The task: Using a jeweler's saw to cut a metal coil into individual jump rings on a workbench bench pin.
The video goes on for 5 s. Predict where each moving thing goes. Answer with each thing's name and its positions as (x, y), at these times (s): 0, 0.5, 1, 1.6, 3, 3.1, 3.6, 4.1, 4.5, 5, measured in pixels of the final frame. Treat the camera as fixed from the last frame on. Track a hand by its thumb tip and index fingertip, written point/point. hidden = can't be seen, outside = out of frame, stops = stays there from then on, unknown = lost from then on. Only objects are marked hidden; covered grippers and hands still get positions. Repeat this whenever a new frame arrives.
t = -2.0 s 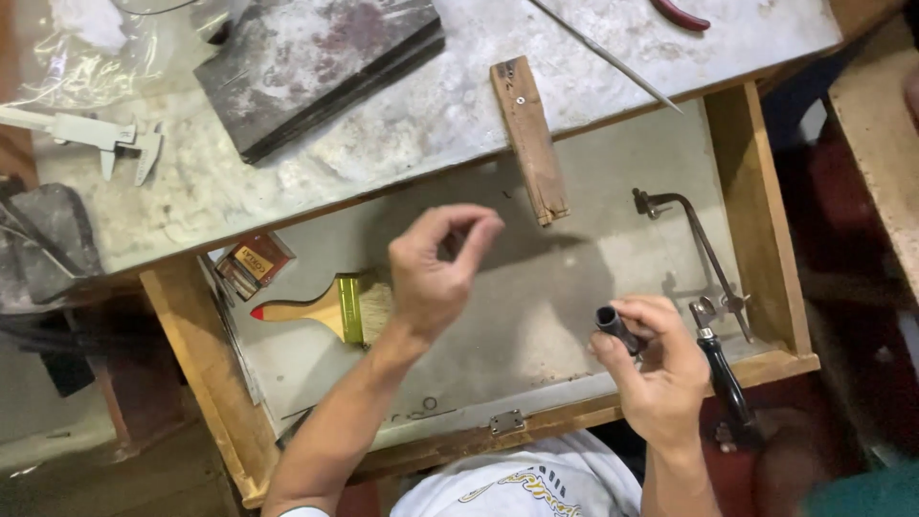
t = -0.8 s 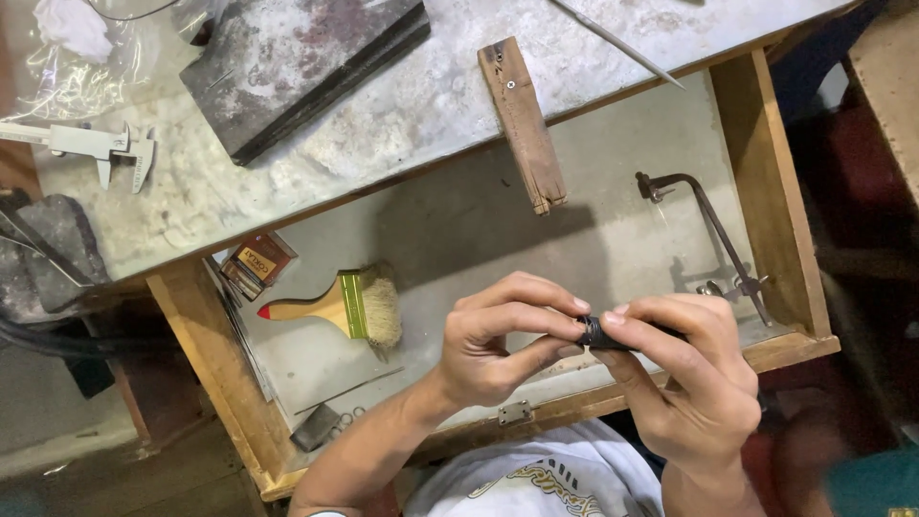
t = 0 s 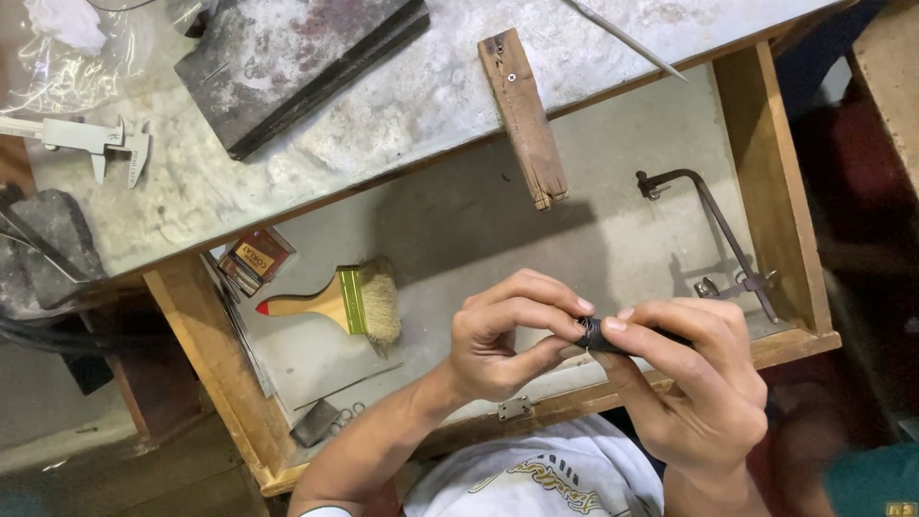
dark metal wire coil: (617, 337) (614, 339) (613, 339) (612, 339) (606, 333) (605, 332) (606, 322) (596, 323) (597, 323) (603, 294)
long thin pointed metal rod: (619, 33) (619, 33) (619, 33) (619, 33) (619, 33) (619, 33) (619, 33) (603, 27) (703, 43) (746, 397)
left hand: (578, 341)/(580, 330) (575, 342)/(578, 334) (575, 341)/(578, 334) (578, 343)/(578, 336) (566, 334)/(567, 327) (562, 333)/(564, 326) (551, 327)/(547, 322) (546, 326)/(543, 324) (544, 326)/(541, 322) (554, 299)/(553, 288)
right hand: (600, 340)/(612, 326) (601, 340)/(613, 328) (596, 341)/(611, 326) (595, 342)/(608, 331) (600, 337)/(602, 321) (596, 340)/(607, 315) (696, 72)/(691, 65) (665, 89)/(665, 78) (717, 122)/(717, 120) (644, 344)/(667, 344)

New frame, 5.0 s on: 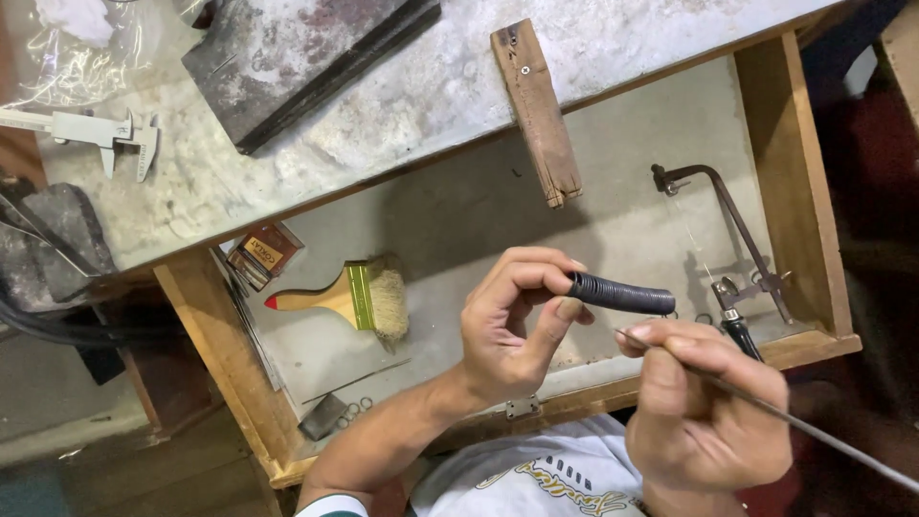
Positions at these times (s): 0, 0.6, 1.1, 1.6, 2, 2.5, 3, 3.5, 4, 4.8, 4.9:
dark metal wire coil: (622, 296) (623, 293) (620, 292) (618, 294) (614, 285) (604, 304) (591, 342) (590, 368) (592, 367) (592, 329) (593, 329)
long thin pointed metal rod: (787, 418) (742, 423) (745, 423) (745, 423) (803, 369) outside (663, 25) stops
left hand: (570, 301)/(569, 289) (577, 304)/(573, 289) (574, 301)/(573, 287) (573, 303)/(570, 289) (573, 288)/(573, 278) (562, 297)/(565, 289) (555, 316)/(564, 310) (556, 340)/(566, 336) (558, 338)/(567, 336) (571, 323)/(582, 319) (572, 321)/(583, 320)
right hand: (663, 348)/(687, 349) (615, 329)/(642, 323) (614, 324)/(639, 322) (609, 321)/(630, 317) (692, 308)/(702, 306) (669, 16)/(685, 37) (576, 359)/(609, 312) (574, 367)/(608, 344) (574, 368)/(609, 343) (588, 338)/(611, 324) (590, 337)/(613, 325)

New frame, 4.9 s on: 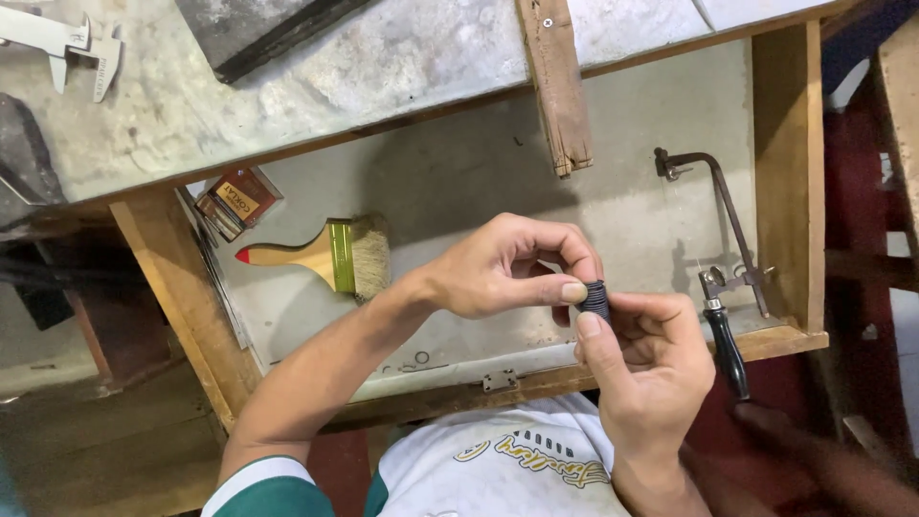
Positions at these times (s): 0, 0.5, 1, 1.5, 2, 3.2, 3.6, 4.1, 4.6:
dark metal wire coil: (596, 306) (591, 286) (579, 262) (560, 207) (560, 186) stops
jeweler's saw with black handle: (741, 244) (741, 244) (741, 244) (741, 244) (741, 244) (741, 244) (741, 244) (736, 241) (684, 217)
left hand: (580, 294)/(589, 295) (487, 107)/(489, 104) (549, 224)/(563, 213) (554, 208)/(560, 178) (555, 198)/(555, 158) (561, 185)/(557, 154) (557, 195)/(556, 164) (556, 188)/(550, 164) (553, 187)/(549, 163)
right hand: (589, 314)/(612, 304) (591, 301)/(600, 274) (587, 268)/(577, 244) (564, 233)/(581, 224) (575, 183)/(585, 184) (581, 177)/(588, 176) (679, 283)/(694, 275) (700, 328)/(726, 321) (620, 293)/(634, 258)

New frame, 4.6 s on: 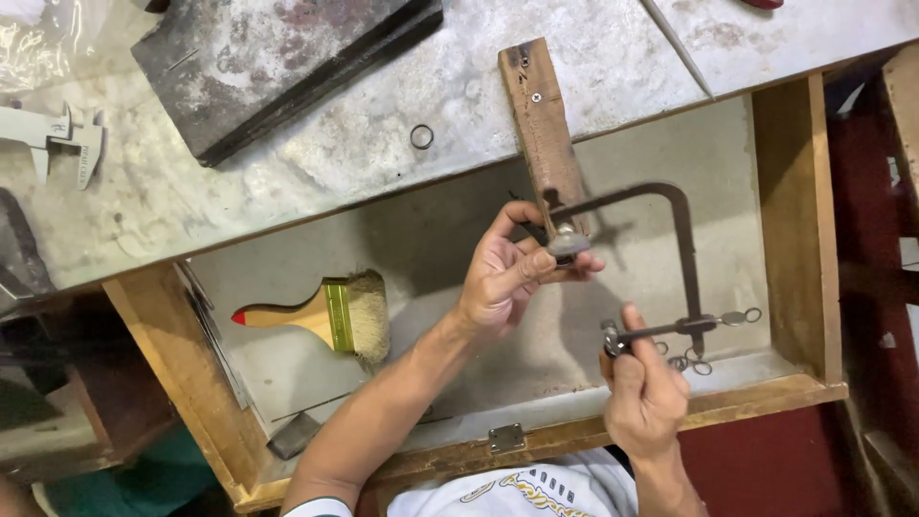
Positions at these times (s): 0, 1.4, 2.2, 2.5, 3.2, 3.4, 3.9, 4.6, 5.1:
jeweler's saw with black handle: (688, 273) (656, 251) (614, 270) (596, 281) (583, 277) (574, 250) (572, 248) (582, 303) (575, 274)
right hand: (625, 355)/(638, 318) (603, 327)/(610, 290) (579, 350)/(587, 312) (583, 359)/(591, 323) (578, 365)/(591, 325) (573, 342)/(581, 308) (575, 340)/(584, 304) (581, 383)/(594, 346) (574, 358)/(587, 316)

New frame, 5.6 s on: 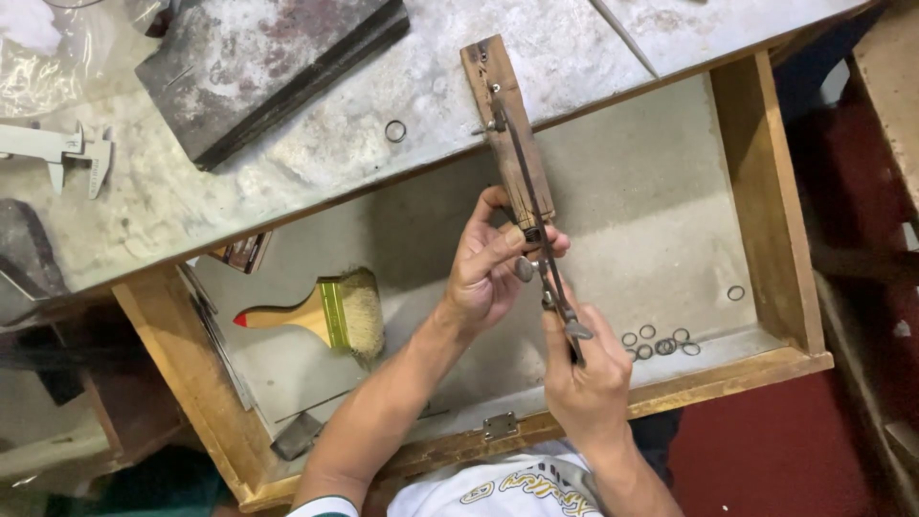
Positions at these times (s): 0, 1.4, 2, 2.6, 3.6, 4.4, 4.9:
dark metal wire coil: (531, 233) (531, 234) (532, 234) (536, 233) (529, 237) (581, 308) (613, 343)
jeweler's saw with black handle: (541, 230) (549, 255) (556, 270) (550, 317) (731, 286) (723, 282) (723, 282)
small dark metal ring: (395, 131) (395, 131) (395, 131) (395, 131) (395, 131) (404, 157) hidden
left hand: (519, 235)/(515, 203) (519, 238)/(515, 203) (521, 242)/(516, 203) (529, 292)/(514, 250) (542, 250)/(519, 241) (403, 168)/(391, 157) (562, 357)/(554, 338)
right hand: (546, 318)/(556, 283) (552, 340)/(563, 299) (560, 356)/(566, 321) (571, 386)/(575, 358) (687, 362)/(709, 339) (561, 320)/(570, 283) (600, 360)/(616, 330)

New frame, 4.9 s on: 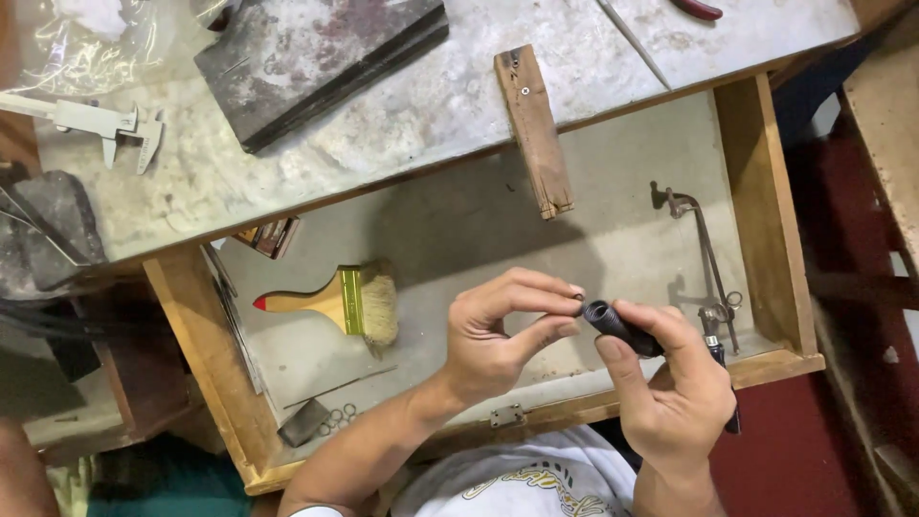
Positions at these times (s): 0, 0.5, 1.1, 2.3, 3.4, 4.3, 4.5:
dark metal wire coil: (620, 326) (617, 333) (613, 338) (611, 344) (610, 339) stops
left hand: (578, 328)/(572, 309) (588, 341)/(588, 325) (588, 348)/(590, 331) (588, 351)/(587, 338) (582, 340)/(582, 332) (568, 340)/(565, 330) (567, 342)/(566, 332)
right hand: (610, 338)/(625, 311) (609, 340)/(619, 322) (609, 347)/(617, 327) (604, 347)/(614, 331) (606, 344)/(618, 323) (688, 269)/(695, 240) (704, 110)/(704, 98)

